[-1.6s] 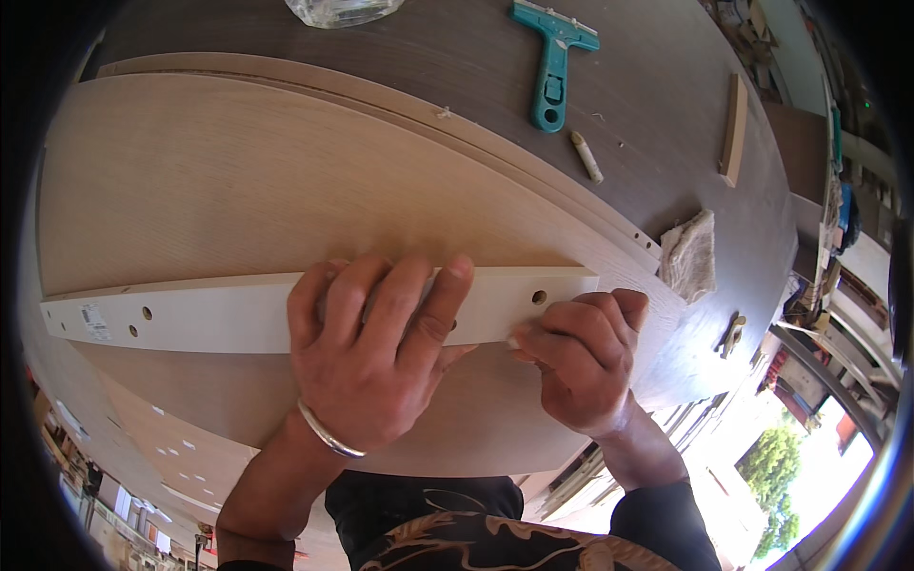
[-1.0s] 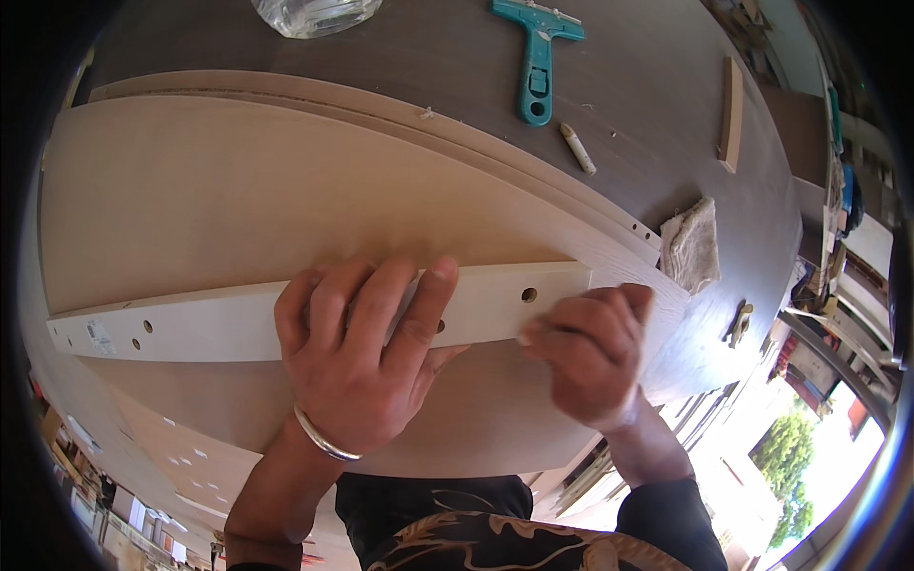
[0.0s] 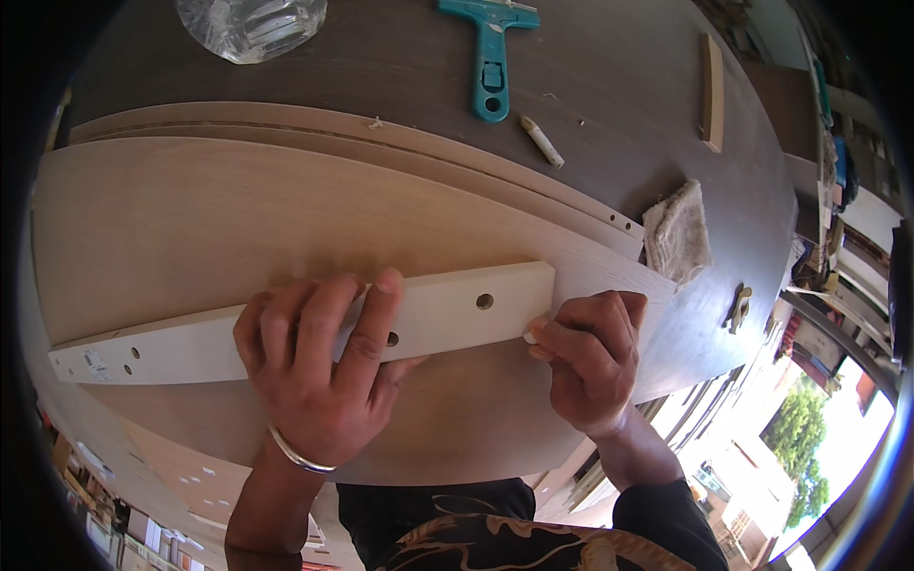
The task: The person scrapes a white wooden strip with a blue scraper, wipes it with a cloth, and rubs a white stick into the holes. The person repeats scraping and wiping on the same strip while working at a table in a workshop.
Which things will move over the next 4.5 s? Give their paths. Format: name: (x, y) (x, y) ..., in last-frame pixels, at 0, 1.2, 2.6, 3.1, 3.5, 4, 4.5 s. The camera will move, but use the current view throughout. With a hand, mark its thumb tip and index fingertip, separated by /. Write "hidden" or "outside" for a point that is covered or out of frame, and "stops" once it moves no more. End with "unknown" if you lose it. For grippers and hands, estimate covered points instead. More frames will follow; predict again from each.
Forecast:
white wax stick: (531, 337) (517, 337) (517, 344) (540, 335) (555, 336) (527, 338) (515, 340)
right hand: (540, 346)/(535, 330) (528, 346)/(521, 332) (533, 351)/(524, 341) (547, 342)/(547, 330) (562, 340)/(560, 329) (532, 350)/(528, 335) (534, 355)/(522, 334)

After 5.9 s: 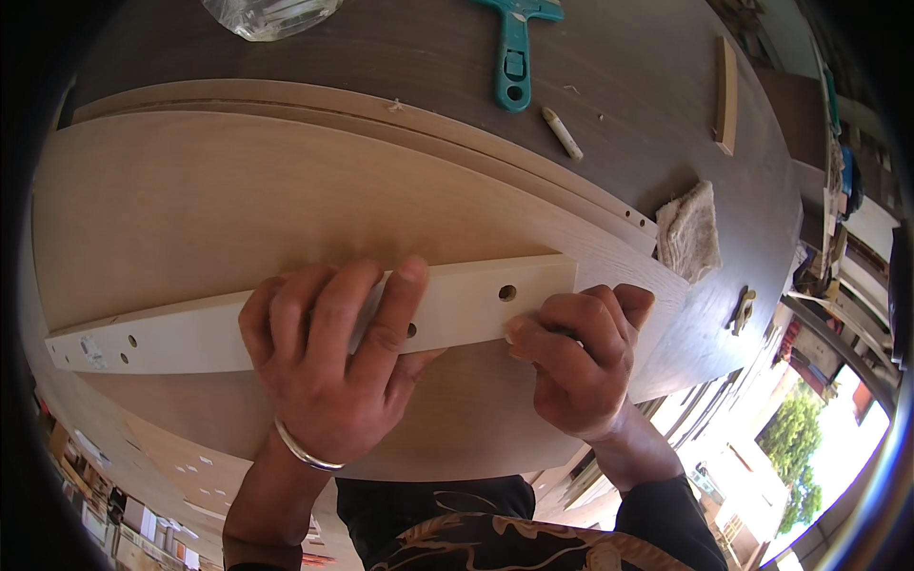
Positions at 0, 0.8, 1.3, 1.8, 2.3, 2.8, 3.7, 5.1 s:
white wooden strip with holes: (228, 333) (231, 333) (233, 333) (229, 334) (230, 332) (231, 332) (241, 330) (247, 330)
white wax stick: (511, 337) (496, 337) (498, 337) (567, 336) (623, 334) (617, 317) (590, 329) (610, 326)
left hand: (425, 341)/(408, 265) (431, 339)/(408, 265) (434, 339)/(413, 263) (430, 338)/(409, 263) (408, 324)/(414, 265) (408, 331)/(410, 258) (429, 342)/(413, 267) (428, 344)/(419, 265)
right hand: (529, 348)/(518, 335) (513, 365)/(502, 331) (521, 362)/(504, 329) (500, 393)/(475, 378) (587, 337)/(598, 332) (570, 318)/(574, 317) (553, 327)/(558, 331) (551, 325)/(565, 328)

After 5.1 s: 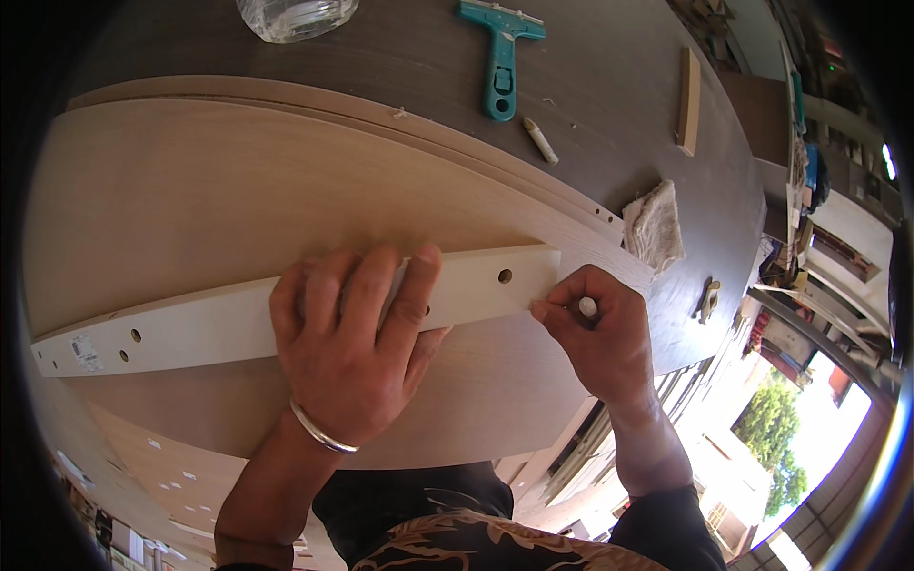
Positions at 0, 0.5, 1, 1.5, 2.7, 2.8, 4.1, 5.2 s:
white wax stick: (587, 307) (546, 324) (583, 315) (579, 312) (578, 315) (575, 316) (550, 325) (552, 327)
right hand: (535, 309)/(548, 310) (510, 313)/(522, 321) (527, 306)/(529, 308) (537, 308)/(546, 311) (538, 317)/(546, 319) (538, 317)/(547, 320) (520, 317)/(521, 319) (516, 322)/(523, 325)

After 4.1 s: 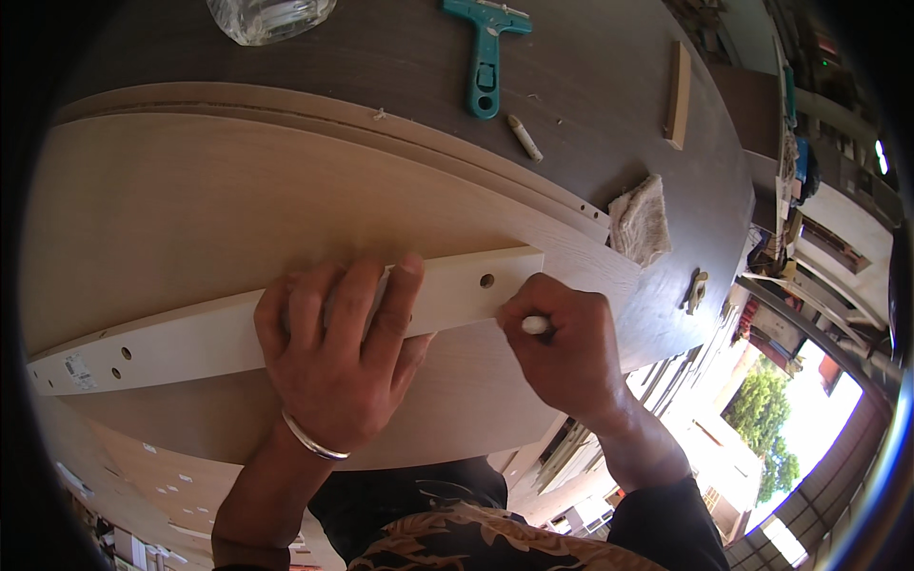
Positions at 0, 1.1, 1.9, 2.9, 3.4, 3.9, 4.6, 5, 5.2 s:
white wax stick: (534, 325) (537, 327) (522, 343) (571, 347) (542, 340) (496, 360) (561, 312) (549, 321) (527, 329)
left hand: (397, 327)/(400, 275) (415, 334)/(408, 262) (415, 339)/(408, 264) (417, 339)/(414, 263) (416, 337)/(407, 266) stops
right hand: (504, 318)/(505, 320) (500, 322)/(507, 326) (502, 330)/(508, 334) (540, 328)/(542, 327) (518, 329)/(524, 325) (505, 344)/(513, 346) (521, 304)/(533, 312) (514, 314)/(520, 315) (501, 324)/(499, 318)

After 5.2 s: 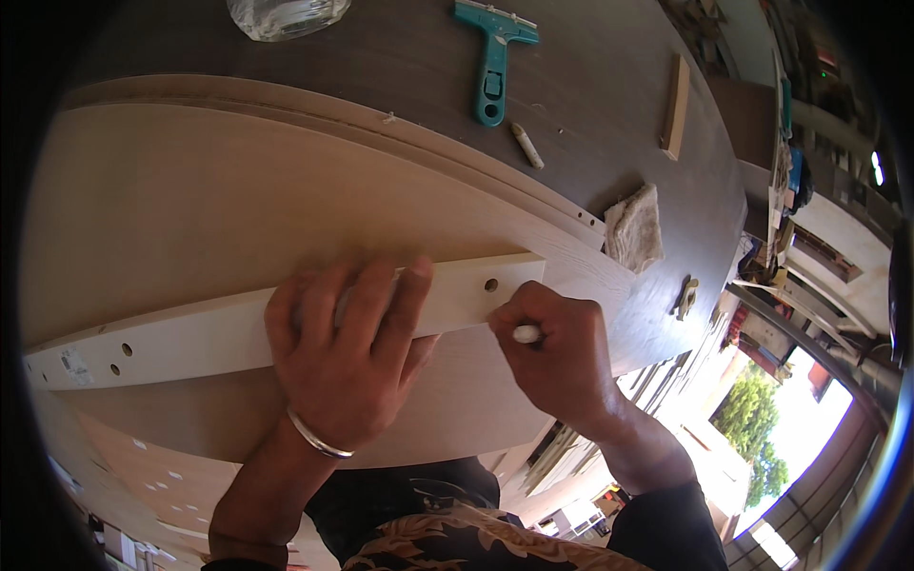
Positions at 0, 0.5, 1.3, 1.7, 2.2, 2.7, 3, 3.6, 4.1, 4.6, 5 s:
white wooden strip with holes: (253, 330) (237, 332) (230, 334) (225, 336) (232, 337) (276, 315) (272, 318) (273, 319) stops
white wax stick: (526, 334) (566, 352) (480, 333) (616, 291) (551, 100) (577, 114) stops
teal blue scraper: (494, 57) (494, 57) (494, 57) (494, 57) (494, 57) (495, 52) (485, 38) (601, 339) (566, 316) (547, 315) (515, 321)
left hand: (418, 334)/(414, 267) (418, 332)/(401, 264) (402, 327)/(392, 259) (397, 324)/(390, 258) (380, 329)/(409, 286) (433, 351)/(463, 306) (424, 360)/(462, 326) (349, 338)/(320, 272) (348, 337)/(312, 275) (358, 342)/(315, 272) (362, 339)/(326, 275)
right hand: (500, 328)/(499, 322) (522, 339)/(531, 340) (473, 330)/(476, 318) (580, 279)/(584, 275) (543, 105)/(552, 102) (488, 70)/(510, 62) (461, 70)/(482, 48) (591, 350)/(585, 312) (580, 334)/(552, 313) (564, 340)/(537, 311) (538, 350)/(505, 318)

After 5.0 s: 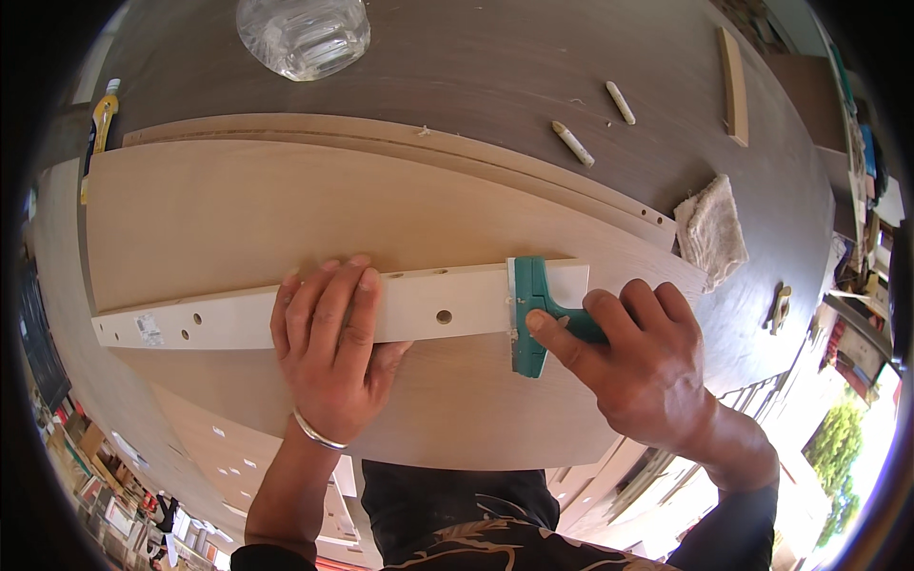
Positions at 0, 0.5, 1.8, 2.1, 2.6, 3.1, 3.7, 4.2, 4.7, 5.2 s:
white wooden strip with holes: (323, 313) (303, 314) (328, 265) (329, 262) (336, 264) (356, 293) (357, 299) (335, 297) stops
teal blue scraper: (553, 318) (516, 337) (623, 410) (645, 421) (686, 415) (675, 412) (643, 415) (632, 423) (619, 433) (607, 435)
left hand: (408, 333)/(372, 271) (406, 329)/(373, 269) (336, 291)/(312, 230) (333, 289)/(308, 231) (336, 293)/(309, 232) (370, 317)/(340, 256) (379, 322)/(347, 258) (353, 315)/(329, 252) stops
right hand: (588, 354)/(548, 316) (562, 359)/(510, 336) (605, 407)/(627, 396) (619, 424)/(652, 413) (661, 430)/(672, 408) (665, 422)/(665, 395) (630, 415)/(643, 412) (599, 416)/(611, 408) (613, 433)/(615, 423) (585, 427)/(604, 424)

